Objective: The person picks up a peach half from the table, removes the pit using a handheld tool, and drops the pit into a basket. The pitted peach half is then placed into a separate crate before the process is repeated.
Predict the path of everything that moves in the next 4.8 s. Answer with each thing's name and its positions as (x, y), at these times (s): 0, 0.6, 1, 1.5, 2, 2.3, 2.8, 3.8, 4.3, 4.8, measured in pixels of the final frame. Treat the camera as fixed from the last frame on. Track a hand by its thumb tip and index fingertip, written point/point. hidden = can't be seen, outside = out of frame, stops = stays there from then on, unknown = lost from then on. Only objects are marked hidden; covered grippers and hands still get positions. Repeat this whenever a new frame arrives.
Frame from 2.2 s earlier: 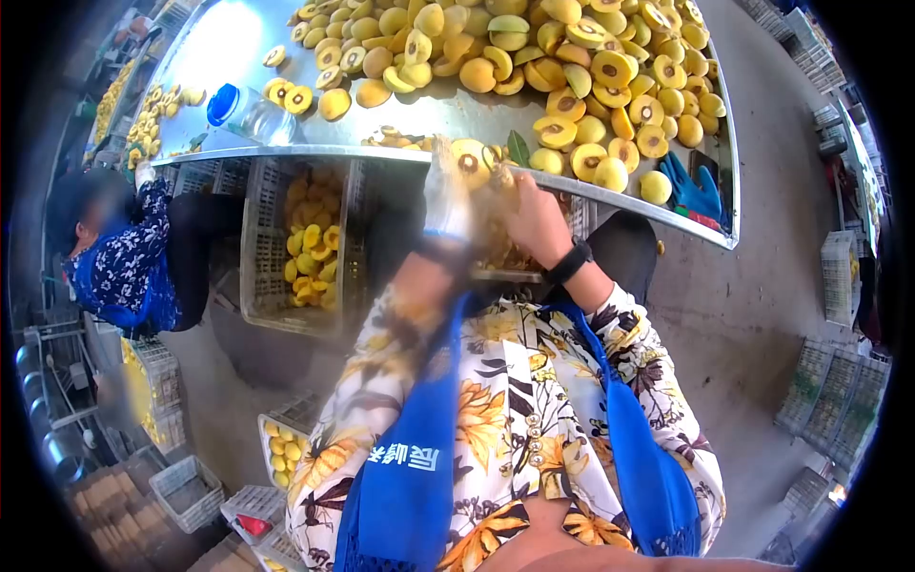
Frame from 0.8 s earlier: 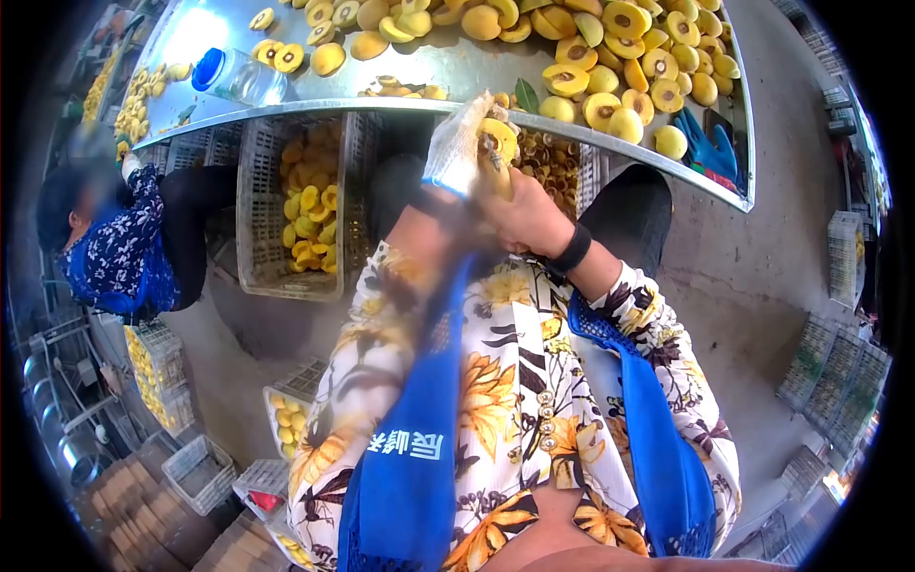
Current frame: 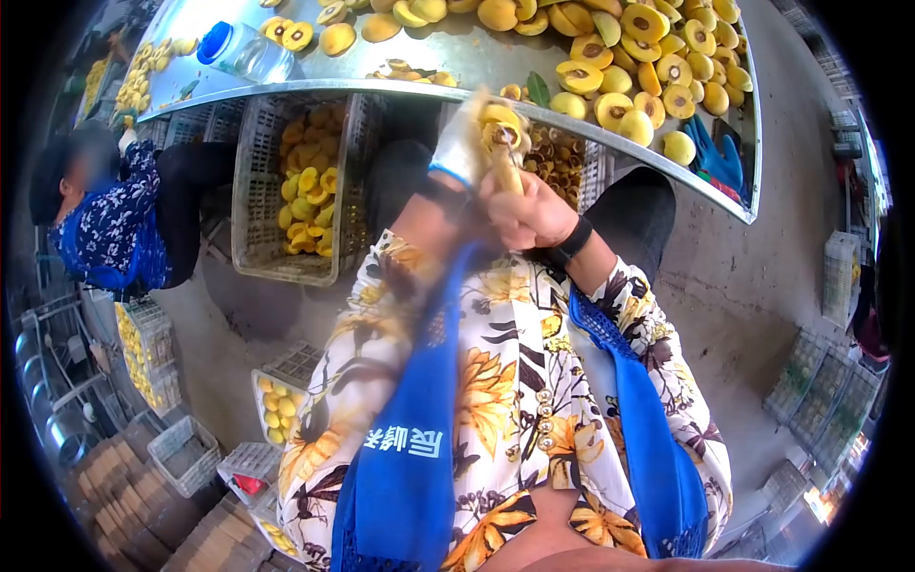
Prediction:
wooden-handled pitting tool: (508, 169) (532, 183) (595, 177) (633, 127) (620, 114) (569, 115) (541, 142) (507, 160) (521, 151) (533, 190)
yellow peach half: (579, 76) (579, 76) (579, 90) (578, 110) (576, 132) (527, 128) (523, 125) (515, 138) (462, 118) (395, 124)
left hand: (480, 87)/(509, 103) (486, 60)/(468, 42) (579, 69)/(577, 62) (600, 89)/(592, 70) (554, 122)/(580, 106) (502, 96)/(536, 97) (510, 109)/(513, 89) (509, 98)/(523, 101) (429, 89)/(460, 98) (306, 238)/(310, 244)
right hand: (493, 207)/(488, 195) (525, 201)/(536, 190) (574, 196)/(579, 188) (609, 131)/(613, 121) (598, 117)/(582, 111) (551, 123)/(569, 122) (531, 163)/(550, 163) (496, 194)/(494, 193) (513, 179)/(501, 169) (521, 206)/(530, 191)

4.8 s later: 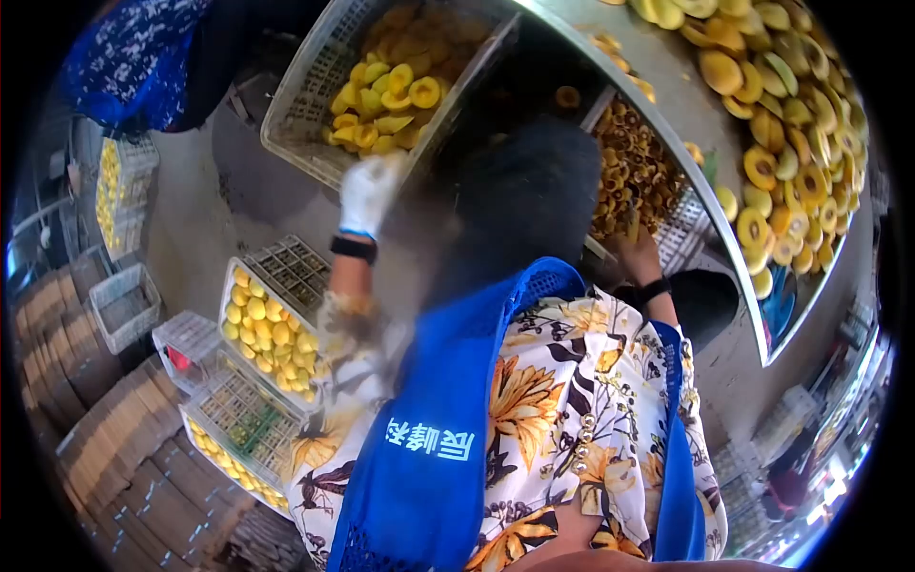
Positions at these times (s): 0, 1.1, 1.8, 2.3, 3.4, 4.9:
wooden-handled pitting tool: (632, 226) hidden hidden hidden (650, 267) (662, 261)
yellow peach half: (725, 203) (725, 203) (725, 203) (725, 203) hidden (666, 240)
left hand: (401, 159)/(396, 163) (569, 100)/(572, 93) (440, 82)/(435, 57) (516, 151)/(513, 143) (729, 222)/(729, 207) (700, 216)/(695, 238)
right hand: (616, 235)/(626, 223) (602, 254)/(614, 245) (584, 250)/(597, 225) (597, 254)/(609, 239) (637, 282)/(654, 264) (648, 285)/(659, 287)

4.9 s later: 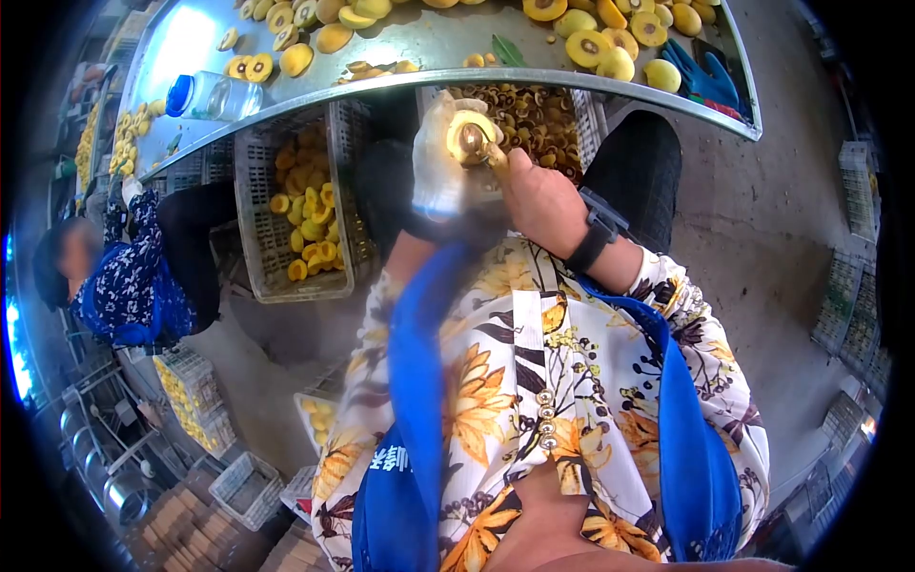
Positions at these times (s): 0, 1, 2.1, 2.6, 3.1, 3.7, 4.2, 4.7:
wooden-handled pitting tool: (493, 154) (503, 131) (489, 145) (481, 151) (468, 143) (478, 169) (435, 93) (468, 91)
yellow peach half: (470, 137) (467, 112) (477, 108) (478, 116) (398, 113) hidden hidden hidden
yellow peach half: (296, 59) (296, 59) (296, 59) (296, 59) (296, 59) (314, 65) (339, 76) (446, 123)
left hand: (440, 94)/(480, 108) (420, 89)/(459, 82) (445, 87)/(462, 84) (462, 76)/(482, 88) (366, 94)/(394, 93) (311, 60)/(295, 44) (285, 74)/(333, 54) (405, 64)/(459, 77)
right hand: (505, 184)/(519, 175) (489, 147)/(506, 142) (482, 168)/(487, 153) (474, 179)/(476, 174) (473, 189)/(464, 183) (482, 193)/(479, 169) (436, 117)/(448, 92) (464, 113)/(467, 72)

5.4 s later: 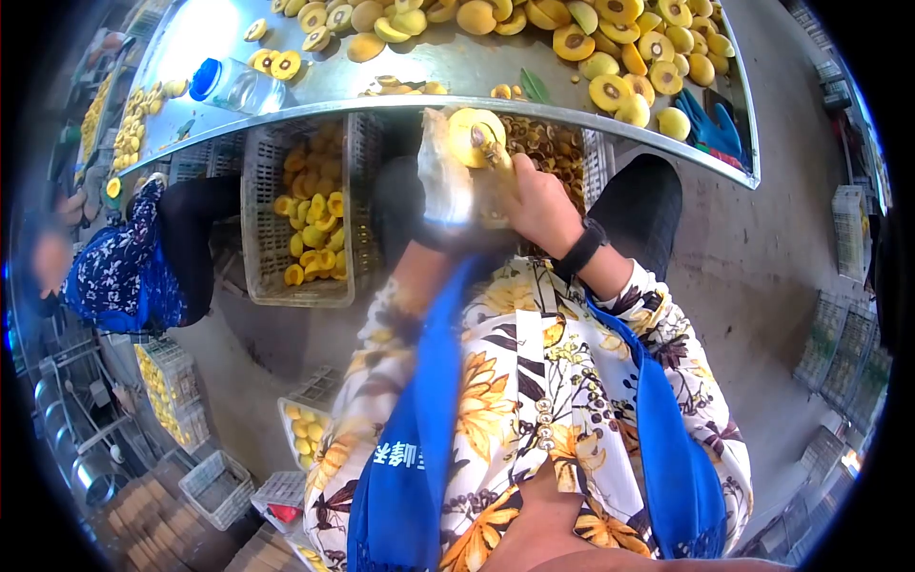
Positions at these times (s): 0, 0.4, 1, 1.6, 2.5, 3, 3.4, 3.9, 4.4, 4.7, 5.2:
wooden-handled pitting tool: (497, 157) (492, 172) (489, 180) (490, 179) (505, 163) (582, 174) (629, 181) (606, 119) (540, 159) (531, 164) (559, 139)
yellow peach half: (475, 137) (483, 144) (483, 148) (494, 143) (409, 147) hidden hidden hidden hidden hidden hidden
yellow peach half: (609, 92) (609, 92) (609, 92) (609, 92) (609, 92) (609, 92) (592, 98) (567, 108) (519, 129) (525, 135) (505, 159)
left hand: (424, 116)/(466, 106) (450, 112)/(484, 119) (468, 109)/(488, 121) (474, 104)/(492, 115) (366, 139)/(396, 131) (482, 84)/(461, 58) (598, 100)/(608, 77) (574, 105)/(562, 81) (492, 104)/(503, 95) (501, 109)/(512, 103) (494, 94)/(522, 136)
right hand: (501, 186)/(515, 176) (500, 204)/(508, 196) (479, 218)/(479, 209) (478, 219)/(476, 206) (489, 187)/(494, 187) (563, 192)/(566, 187) (605, 190)/(607, 186) (578, 131)/(599, 108) (527, 178)/(545, 169) (523, 189)/(537, 183) (536, 157)/(544, 129)

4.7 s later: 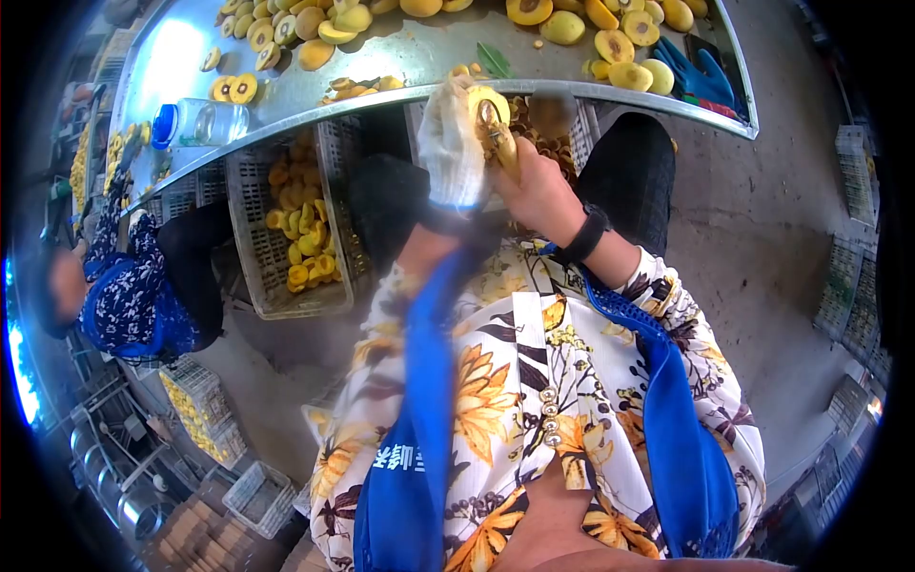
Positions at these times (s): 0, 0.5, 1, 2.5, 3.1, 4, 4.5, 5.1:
wooden-handled pitting tool: (502, 143) (525, 111) (495, 135) (484, 148) (485, 162) (480, 165) (474, 174) (461, 174)
yellow peach half: (486, 113) (471, 142) (450, 118) (458, 119) (472, 130) (476, 125) (472, 133) (443, 123)
left hand: (453, 90)/(467, 81) (446, 75)/(487, 114) (395, 94)/(439, 87) (425, 78)/(459, 89) (462, 91)/(479, 101) (450, 90)/(469, 93) (445, 98)/(466, 99) (413, 95)/(440, 96)
right hand: (496, 171)/(512, 162) (501, 136)/(509, 103) (484, 158)/(495, 123) (484, 179)/(493, 160) (488, 192)/(495, 174) (479, 206)/(470, 192) (471, 221)/(461, 205) (465, 223)/(451, 211)

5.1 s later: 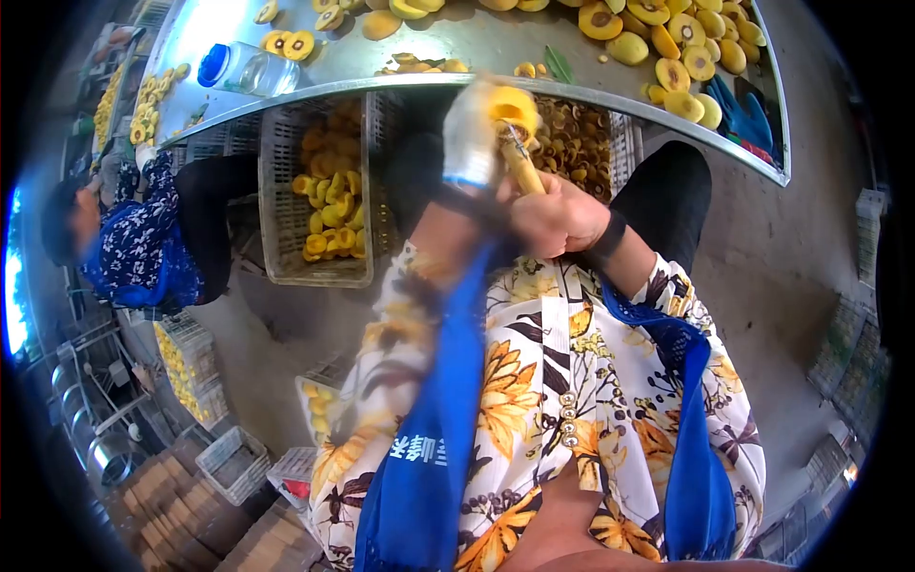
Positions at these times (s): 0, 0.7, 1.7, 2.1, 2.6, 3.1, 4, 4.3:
wooden-handled pitting tool: (522, 164) (550, 184) (525, 126) (523, 148) (531, 158) (529, 156) (522, 133) (531, 172)
yellow peach half: (380, 24) outside (504, 100) (500, 123) (516, 132) (530, 125) (322, 142) hidden
left hand: (487, 79)/(512, 86) (387, 13)/outside (457, 67)/(499, 66) (471, 59)/(519, 94) (507, 68)/(538, 101) (507, 84)/(526, 93) (292, 135)/(323, 131) (363, 17)/(344, 19)
right hand: (518, 213)/(505, 199) (538, 206)/(550, 189) (533, 159)/(544, 138) (539, 183)/(550, 164) (539, 185)/(547, 171) (519, 192)/(522, 190) (523, 168)/(512, 162) (538, 194)/(546, 181)

